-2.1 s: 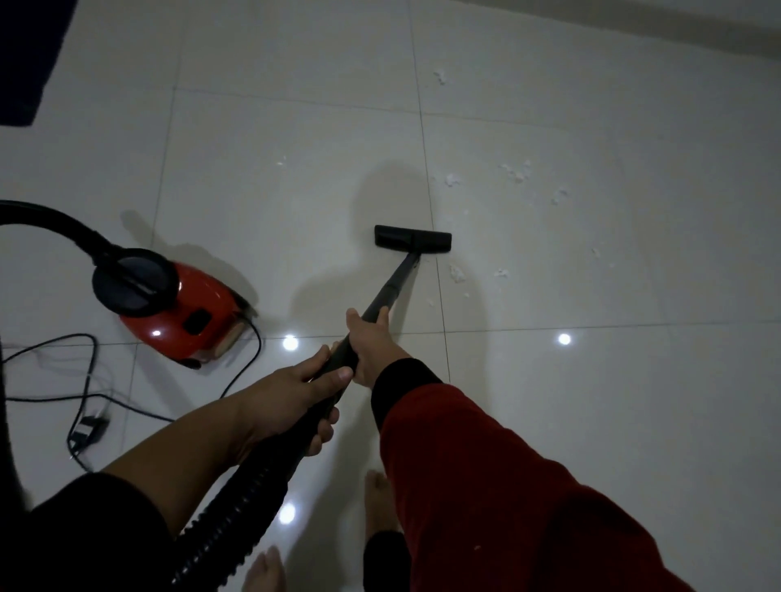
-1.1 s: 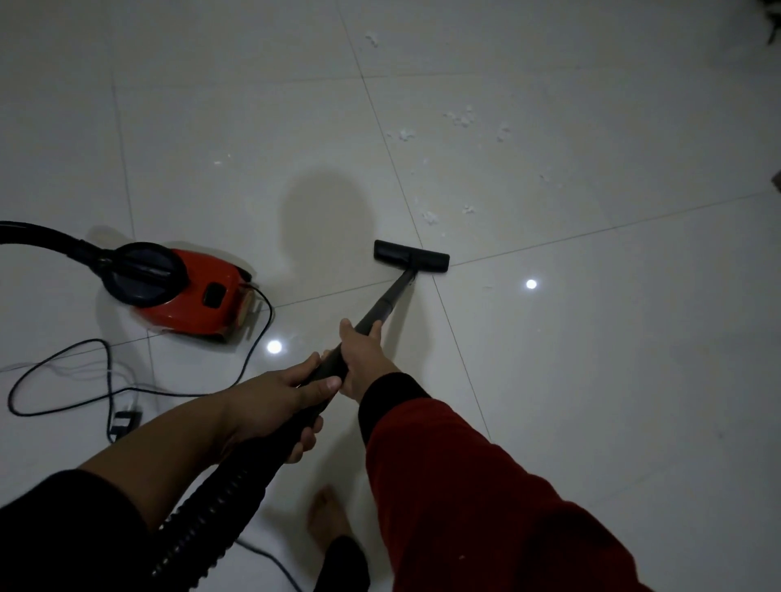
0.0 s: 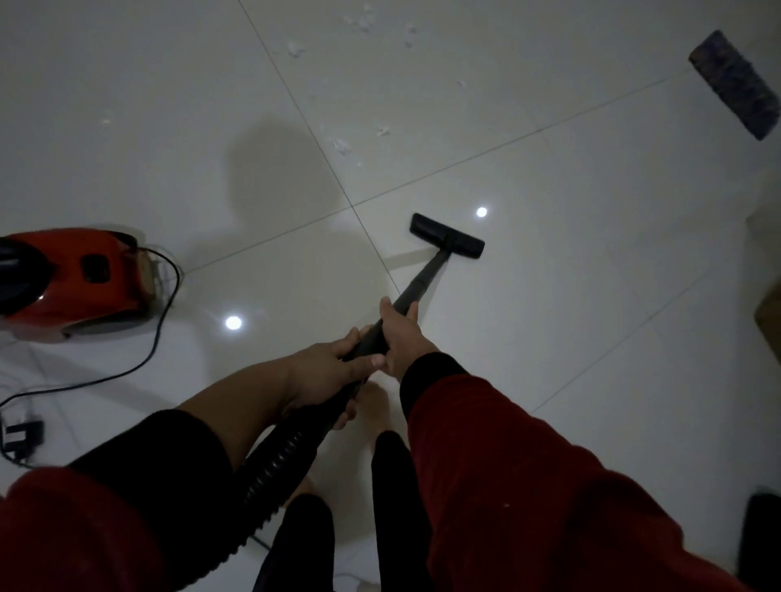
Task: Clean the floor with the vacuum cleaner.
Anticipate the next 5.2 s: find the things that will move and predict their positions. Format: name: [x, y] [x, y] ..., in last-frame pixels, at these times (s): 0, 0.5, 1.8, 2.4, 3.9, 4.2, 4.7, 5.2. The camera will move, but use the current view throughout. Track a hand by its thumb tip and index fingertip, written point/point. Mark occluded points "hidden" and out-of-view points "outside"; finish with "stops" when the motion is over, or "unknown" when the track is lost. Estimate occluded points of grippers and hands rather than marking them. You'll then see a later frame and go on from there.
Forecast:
black vacuum wand with hose and floor nozzle: [398, 310] [345, 289] [336, 129] [297, 104] outside outside outside outside
left hand: [383, 358]/[364, 320] [327, 349]/[313, 309] [336, 152]/[311, 146] [304, 139]/[283, 130] outside outside outside outside
right hand: [379, 299]/[413, 301] [321, 282]/[360, 279] [309, 146]/[340, 150] [281, 122]/[311, 120] outside outside outside outside

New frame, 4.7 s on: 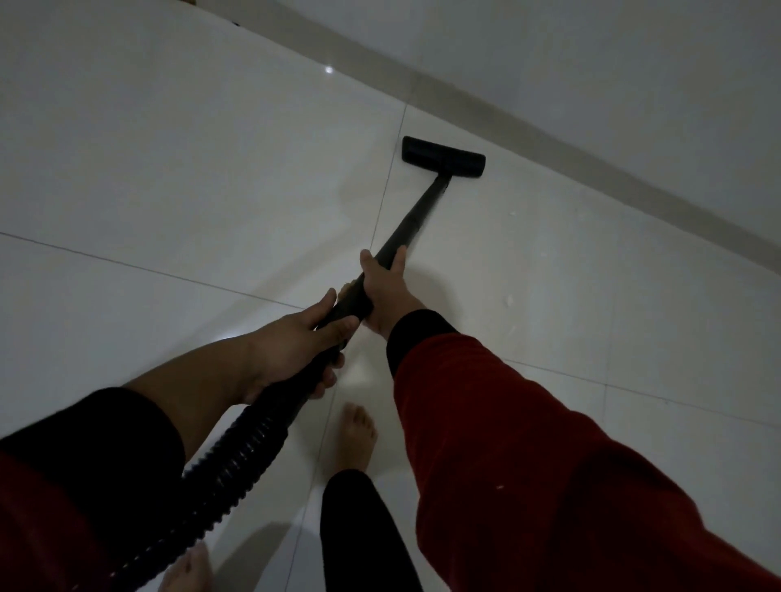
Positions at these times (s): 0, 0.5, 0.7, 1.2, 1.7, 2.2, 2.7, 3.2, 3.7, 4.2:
black vacuum wand with hose and floor nozzle: [388, 254] [459, 211] [481, 223] [465, 292] [463, 370] [503, 409] [466, 502] outside outside outside
left hand: [359, 313]/[357, 294] [444, 254]/[430, 236] [472, 263]/[456, 247] [451, 354]/[434, 319] [448, 449]/[436, 409] [497, 496]/[482, 454] outside/[432, 543] outside outside outside
right hand: [359, 253]/[399, 247] [429, 217]/[460, 213] [452, 227]/[481, 224] [436, 290]/[470, 284] [434, 359]/[470, 347] [470, 394]/[501, 380] [432, 481]/[470, 454] [415, 586]/[439, 549] outside outside

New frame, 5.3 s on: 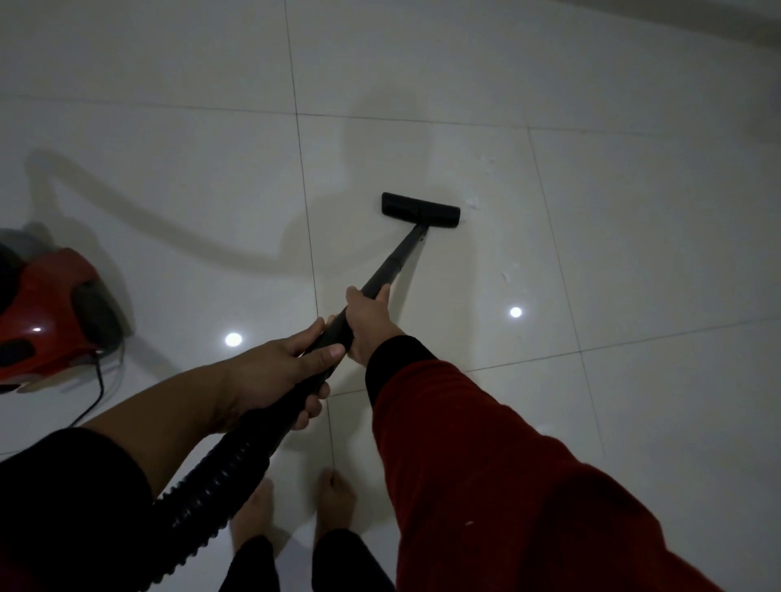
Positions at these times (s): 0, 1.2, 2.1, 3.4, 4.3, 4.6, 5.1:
black vacuum wand with hose and floor nozzle: [372, 289] [317, 430] [465, 477] [458, 283] [474, 150] [470, 102] [441, 13]
left hand: [343, 348]/[339, 314] [245, 516]/[270, 458] [436, 560]/[431, 501] [447, 331]/[430, 302] [466, 167]/[454, 162] [468, 108]/[455, 110] [432, 7]/[429, 10]
right hand: [349, 294]/[386, 285] [299, 412]/[350, 408] [439, 457]/[473, 454] [434, 280]/[464, 279] [449, 159]/[476, 166] [445, 112]/[469, 120] [420, 29]/[446, 42]

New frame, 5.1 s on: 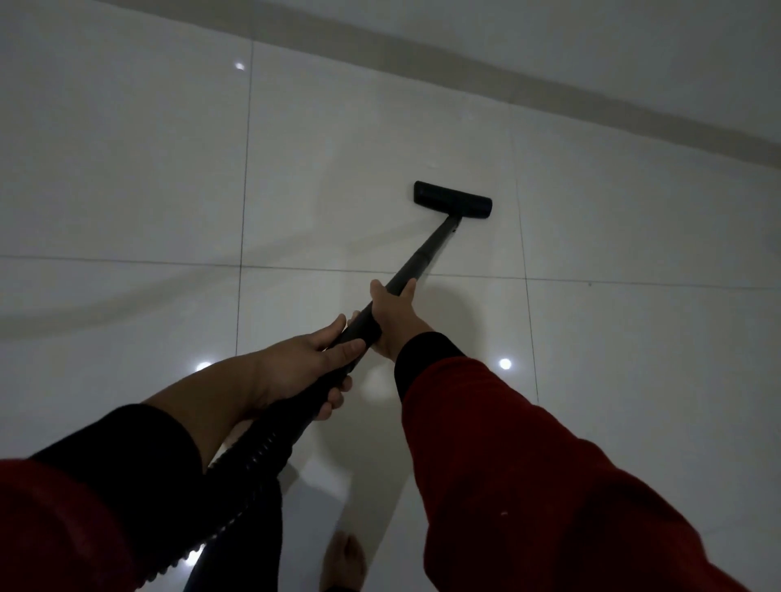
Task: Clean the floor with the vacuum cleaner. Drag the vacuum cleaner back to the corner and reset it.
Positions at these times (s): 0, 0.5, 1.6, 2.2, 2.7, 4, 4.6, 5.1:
black vacuum wand with hose and floor nozzle: [395, 287] [377, 186] [349, 102] [93, 330] outside outside outside outside
left hand: [365, 339]/[366, 318] [342, 210]/[351, 213] [325, 126]/[315, 126] [30, 454]/[35, 395] outside outside outside outside
right hand: [371, 281]/[411, 279] [354, 191]/[397, 199] [327, 117]/[365, 115] [82, 342]/[149, 300] outside outside outside outside

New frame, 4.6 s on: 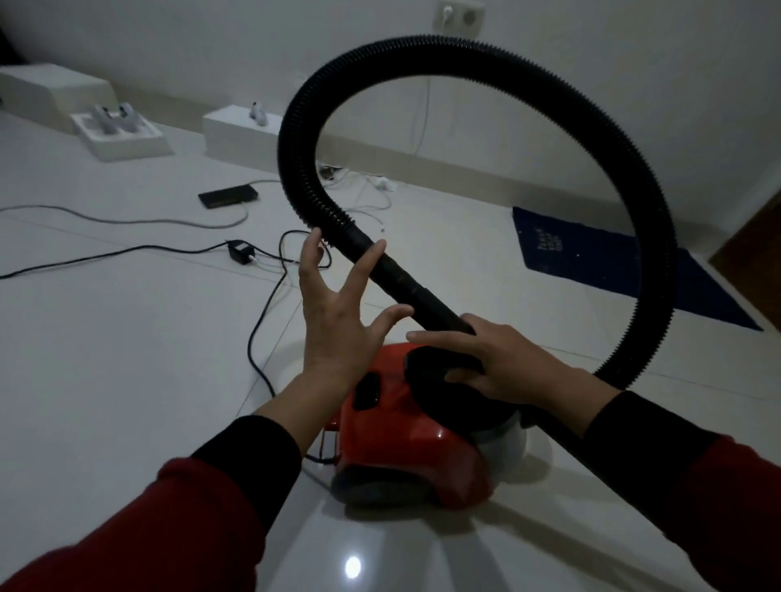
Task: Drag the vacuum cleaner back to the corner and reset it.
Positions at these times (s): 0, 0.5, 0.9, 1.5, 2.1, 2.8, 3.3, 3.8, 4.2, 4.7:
black vacuum wand with hose and floor nozzle: [494, 360] [492, 354] [483, 353] [488, 356] [488, 358] [489, 361] [525, 343] [655, 179] [698, 19] [591, 60]
red canister vacuum cleaner body: [421, 421] [421, 421] [421, 421] [421, 421] [421, 421] [426, 413] [439, 394] [524, 274] [577, 139] [531, 125]
left hand: [411, 302]/[381, 242] [395, 402]/[374, 369] [395, 404]/[373, 374] [388, 408]/[370, 396] [390, 404]/[391, 373] [431, 380]/[414, 338] [438, 340]/[440, 307] [531, 187]/[525, 166] [587, 58]/[578, 46] [535, 85]/[531, 75]
right hand: [445, 372]/[408, 329] [435, 362]/[413, 329] [452, 332]/[442, 279] [443, 332]/[437, 279] [437, 355]/[432, 284] [445, 356]/[433, 284] [478, 337]/[476, 262] [586, 181]/[593, 88] [633, 45]/outside [561, 79]/[550, 32]

